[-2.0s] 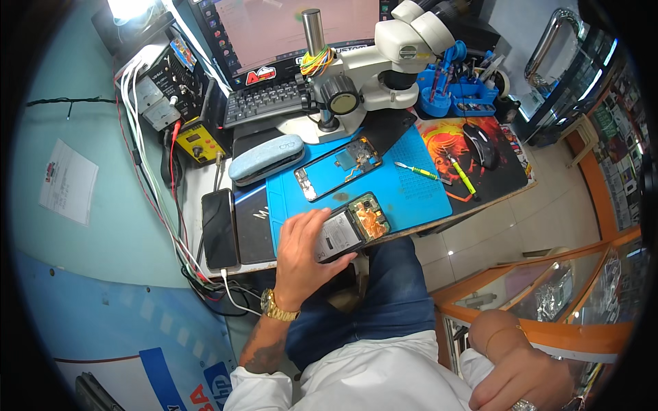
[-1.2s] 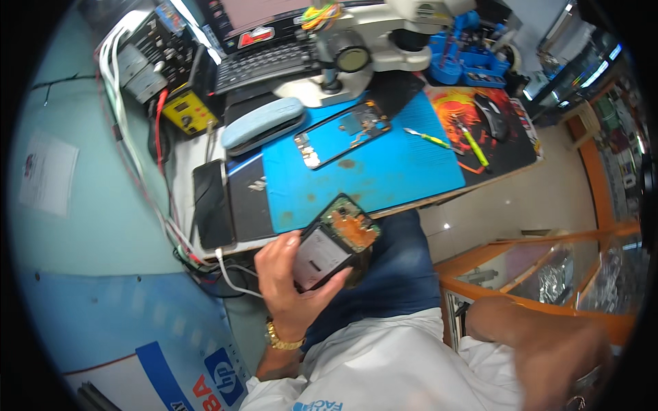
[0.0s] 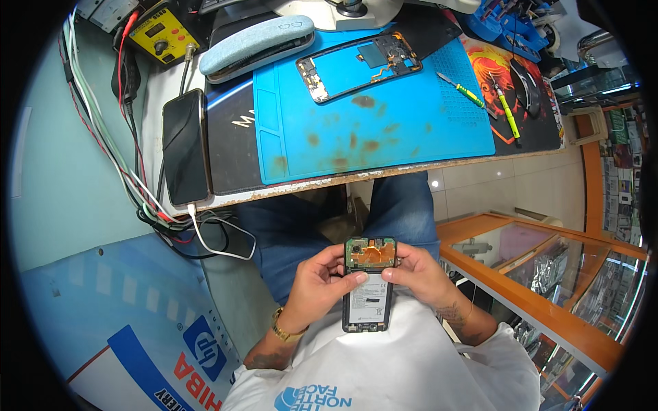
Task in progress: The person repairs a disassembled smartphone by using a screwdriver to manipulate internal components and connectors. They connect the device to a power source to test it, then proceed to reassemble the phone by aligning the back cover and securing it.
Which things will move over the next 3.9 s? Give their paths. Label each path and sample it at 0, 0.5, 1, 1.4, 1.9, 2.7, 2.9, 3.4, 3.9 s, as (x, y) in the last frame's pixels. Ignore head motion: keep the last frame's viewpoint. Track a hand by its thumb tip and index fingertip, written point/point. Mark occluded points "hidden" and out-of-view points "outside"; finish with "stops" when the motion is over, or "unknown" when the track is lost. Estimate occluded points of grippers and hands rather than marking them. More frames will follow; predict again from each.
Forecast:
opened smartphone with exposed battery and circuit board: (368, 285) (371, 289) (374, 283) (370, 283) (369, 290) (372, 290) (370, 288) (357, 281) (349, 274)
left hand: (363, 277)/(361, 247) (358, 263)/(362, 257) (350, 257)/(364, 252) (359, 260)/(364, 259) (367, 259)/(372, 252) (367, 268)/(373, 256) (364, 262)/(371, 250) (354, 262)/(362, 245) (336, 261)/(361, 249)
right hand: (382, 272)/(369, 250) (382, 273)/(368, 253) (387, 264)/(374, 248) (386, 259)/(369, 250) (380, 259)/(369, 267) (375, 247)/(367, 265) (376, 246)/(367, 262) (437, 204)/(432, 187) (478, 120)/(485, 105)

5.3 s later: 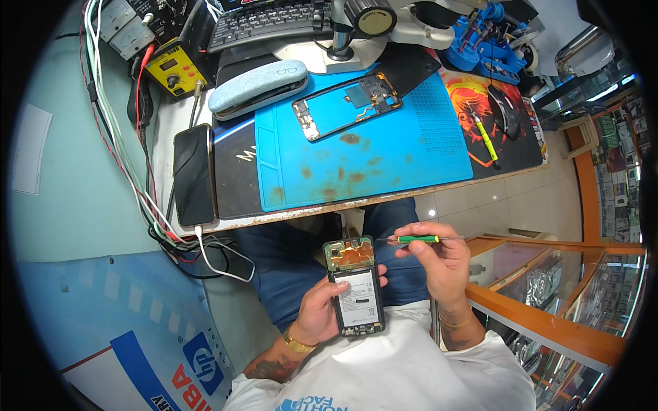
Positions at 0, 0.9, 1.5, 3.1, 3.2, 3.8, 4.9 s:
opened smartphone with exposed battery and circuit board: (355, 286) (355, 287) (355, 288) (349, 296) (349, 295) (346, 295) (336, 328)
green and yellow double-ended metal pry tool: (417, 239) (399, 273) (426, 264) (403, 257) (401, 260) (384, 272) (395, 270)
left hand: (345, 284)/(367, 259) (351, 290)/(367, 263) (349, 289)/(367, 258) (354, 300)/(361, 266) (355, 300)/(361, 265) (350, 303)/(361, 270) (321, 287)/(374, 305)
right hand: (414, 245)/(411, 229) (383, 262)/(384, 253) (423, 254)/(418, 241) (384, 257)/(378, 249) (382, 258)/(378, 251) (369, 266)/(370, 256) (381, 284)/(375, 278)

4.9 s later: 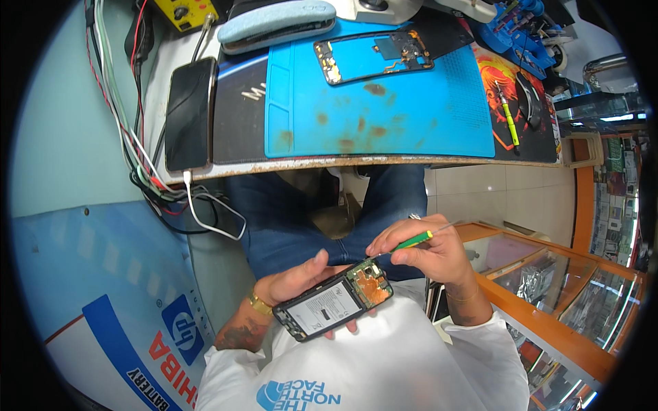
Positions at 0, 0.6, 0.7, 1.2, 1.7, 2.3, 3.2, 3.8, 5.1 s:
opened smartphone with exposed battery and circuit board: (333, 300) (334, 302) (333, 302) (334, 297) (336, 298) (339, 297) (341, 296) (347, 275) (344, 263)
green and yellow double-ended metal pry tool: (412, 241) (415, 231) (417, 216) (442, 222) (426, 234) (389, 252) (400, 247) (379, 278) (354, 273)
left hand: (321, 252)/(374, 277) (311, 236)/(378, 275) (310, 235)/(376, 274) (308, 232)/(375, 271) (313, 235)/(377, 272) (320, 232)/(380, 264) (320, 231)/(381, 263) (305, 230)/(359, 216) (293, 237)/(335, 202)
right hand: (391, 255)/(385, 248) (397, 252)/(392, 217) (411, 241)/(409, 184) (436, 225)/(425, 208) (416, 245)/(408, 236) (377, 261)/(374, 253) (383, 259)/(380, 251) (377, 290)/(376, 275) (358, 287)/(349, 274)

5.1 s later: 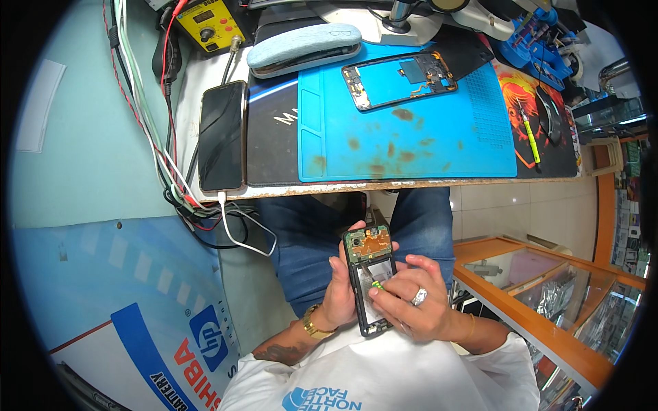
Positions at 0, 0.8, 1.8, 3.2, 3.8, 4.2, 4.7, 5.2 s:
opened smartphone with exposed battery and circuit board: (371, 281) (369, 276) (368, 293) (369, 301) (370, 302) (367, 295) (372, 300) (373, 299)
green and yellow double-ended metal pry tool: (380, 290) (378, 290) (451, 256) (436, 275) (427, 273) (441, 281) (415, 287) (390, 276)
left hand: (324, 256)/(364, 222) (328, 265)/(359, 221) (368, 287)/(376, 237) (377, 304)/(399, 279) (377, 308)/(398, 289) (377, 293)/(382, 245) (383, 297)/(387, 249) (383, 294)/(383, 242)
right hand: (384, 303)/(376, 291) (383, 300)/(373, 289) (432, 264)/(428, 249) (428, 281)/(420, 278) (418, 277)/(404, 277) (412, 285)/(413, 267) (398, 294)/(393, 272) (390, 290)/(385, 271)

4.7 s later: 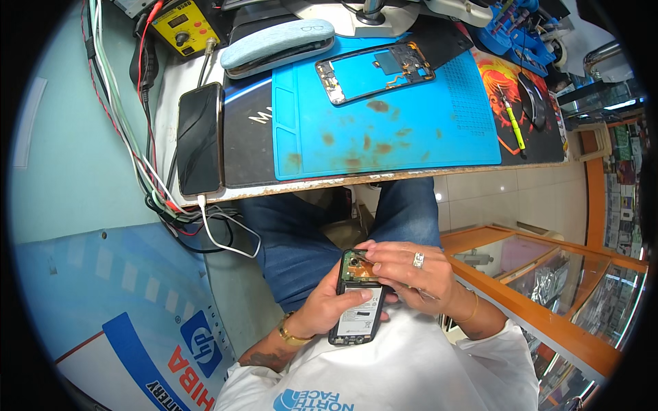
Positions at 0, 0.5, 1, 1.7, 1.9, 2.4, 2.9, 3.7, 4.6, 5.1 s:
opened smartphone with exposed battery and circuit board: (359, 297) (360, 295) (361, 295) (364, 294) (364, 294) (362, 296) (356, 299) (351, 306) (345, 305) (347, 315)
green and yellow double-ended metal pry tool: (401, 282) (375, 272) (392, 261) (377, 270) (374, 268) (397, 254) (403, 246) (407, 239) (414, 252) (418, 259)
left hand: (370, 293)/(371, 244) (370, 290)/(367, 237) (371, 291)/(371, 240) (375, 288)/(368, 233) (374, 287)/(367, 233) (372, 292)/(372, 244) (369, 297)/(375, 251) (362, 310)/(379, 266) (355, 313)/(375, 271) (361, 324)/(383, 294)
right hand: (385, 289)/(377, 267) (376, 285)/(369, 267) (382, 277)/(382, 257) (375, 283)/(370, 268) (372, 280)/(368, 264) (382, 259)/(377, 251) (387, 257)/(380, 250) (392, 248)/(384, 252) (379, 288)/(376, 279) (406, 264)/(395, 270)

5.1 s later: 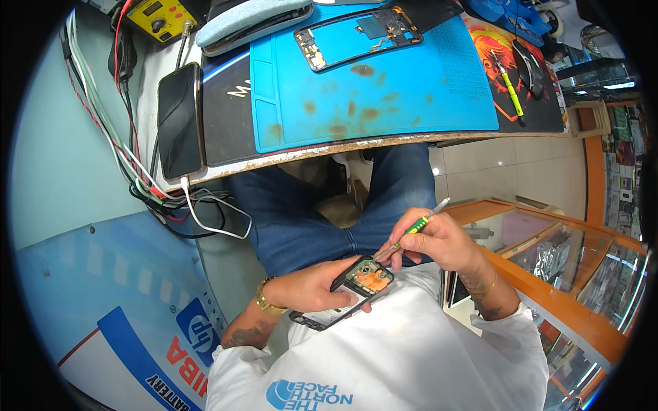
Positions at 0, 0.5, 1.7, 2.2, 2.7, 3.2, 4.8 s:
opened smartphone with exposed battery and circuit board: (343, 294) (341, 294) (341, 291) (331, 270) (242, 191) (312, 185) (254, 318)
green and yellow double-ended metal pry tool: (413, 230) (406, 285) (421, 256) (461, 231) (397, 69) (393, 77) (393, 77)
left hand: (358, 304)/(380, 270) (361, 301)/(378, 269) (353, 265)/(380, 262) (302, 242)/(346, 212) (172, 188)/(198, 126) (228, 237)/(215, 153) (193, 306)/(215, 269)
right hand: (402, 237)/(391, 245) (387, 281)/(385, 271) (409, 264)/(397, 259) (432, 235)/(416, 230) (386, 102)/(380, 67) (373, 224)/(370, 197) (237, 190)/(239, 181)

